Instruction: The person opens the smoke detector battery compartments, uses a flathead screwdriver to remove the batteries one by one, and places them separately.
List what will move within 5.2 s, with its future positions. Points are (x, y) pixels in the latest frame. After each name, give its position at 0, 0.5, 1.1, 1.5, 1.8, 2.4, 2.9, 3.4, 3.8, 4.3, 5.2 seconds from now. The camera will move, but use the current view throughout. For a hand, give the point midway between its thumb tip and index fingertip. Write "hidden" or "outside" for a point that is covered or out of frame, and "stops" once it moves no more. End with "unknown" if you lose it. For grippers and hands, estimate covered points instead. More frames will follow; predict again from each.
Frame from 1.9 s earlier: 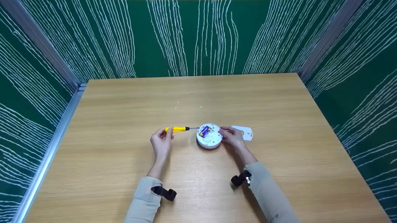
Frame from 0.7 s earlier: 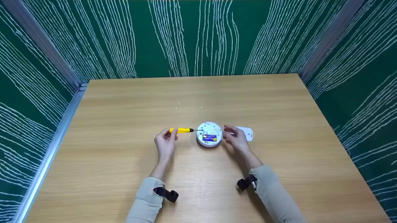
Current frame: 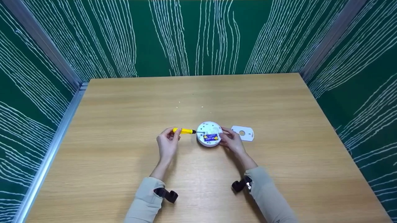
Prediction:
yellow flathead screwdriver: (187, 131) (190, 131) (195, 131) (197, 129) (198, 130) (195, 131) (192, 133) (189, 135) (188, 136) (191, 135) (185, 137)
left hand: (188, 128) (194, 127) (201, 125) (205, 123) (206, 123) (201, 126) (196, 128) (191, 131) (189, 133) (192, 131) (185, 135)

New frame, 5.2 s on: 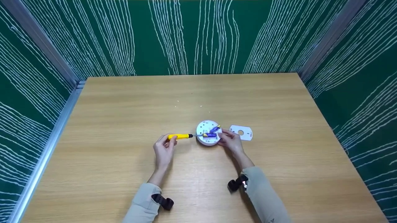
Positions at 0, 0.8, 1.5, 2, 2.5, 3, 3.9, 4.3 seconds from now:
yellow flathead screwdriver: (184, 136) (182, 138) (176, 134) (168, 126) (161, 119) (157, 118) stops
left hand: (183, 134) (180, 137) (175, 135) (168, 127) (160, 120) (158, 119) (158, 121) (158, 123)

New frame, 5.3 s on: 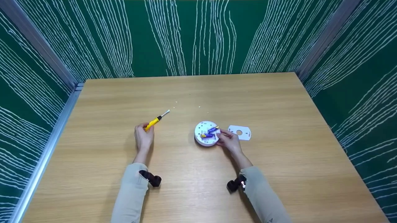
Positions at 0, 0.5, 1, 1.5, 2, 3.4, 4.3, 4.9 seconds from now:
purple and yellow battery: (207, 136) (207, 136) (207, 136) (207, 136) (207, 135) (204, 135) (183, 127) (175, 124)
left hand: (159, 124) (174, 127) (191, 130) (204, 132) (210, 133) (209, 134) (188, 127) (180, 123)

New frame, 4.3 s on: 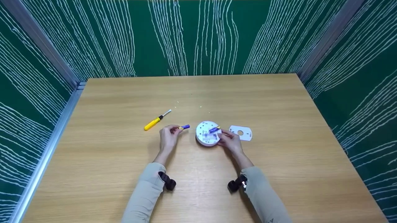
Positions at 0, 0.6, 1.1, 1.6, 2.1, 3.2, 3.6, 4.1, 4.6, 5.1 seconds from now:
purple and yellow battery: (184, 127) (176, 123) (175, 120) stops
left hand: (189, 127) (181, 123) (179, 120) (179, 121) (180, 122) (204, 128) (213, 129) (217, 129) stops

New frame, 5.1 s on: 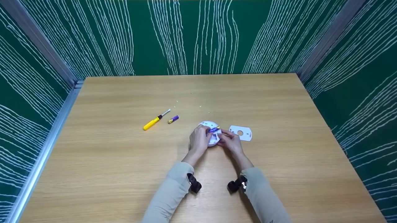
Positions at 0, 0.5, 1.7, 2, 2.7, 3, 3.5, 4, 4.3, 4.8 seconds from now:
purple and yellow battery: (215, 129) (214, 129) (188, 123) (182, 124) (174, 125) stops
left hand: (219, 130) (218, 129) (194, 124) (188, 124) (179, 125) (179, 126) (178, 126) (182, 126) (189, 129) (202, 137)
right hand: (227, 132) (227, 132) (227, 132) (227, 132) (227, 131) (227, 131) (227, 131) (230, 132) (235, 133) (245, 130)

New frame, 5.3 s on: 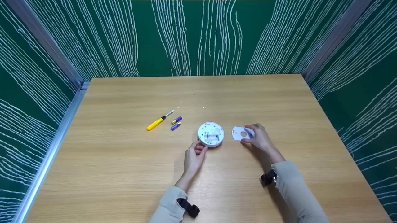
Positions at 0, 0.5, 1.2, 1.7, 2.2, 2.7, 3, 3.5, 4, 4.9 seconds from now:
white detector cover plate: (243, 134) (243, 134) (241, 134) (240, 133) (234, 134) (226, 134) (221, 133) (214, 131) stops
left hand: (212, 143) (211, 142) (211, 139) (209, 137) (208, 135) (206, 132) stops
right hand: (251, 132) (250, 134) (251, 134) (251, 134) (246, 135) (237, 135) (232, 134) (225, 132) (223, 132) (225, 125)

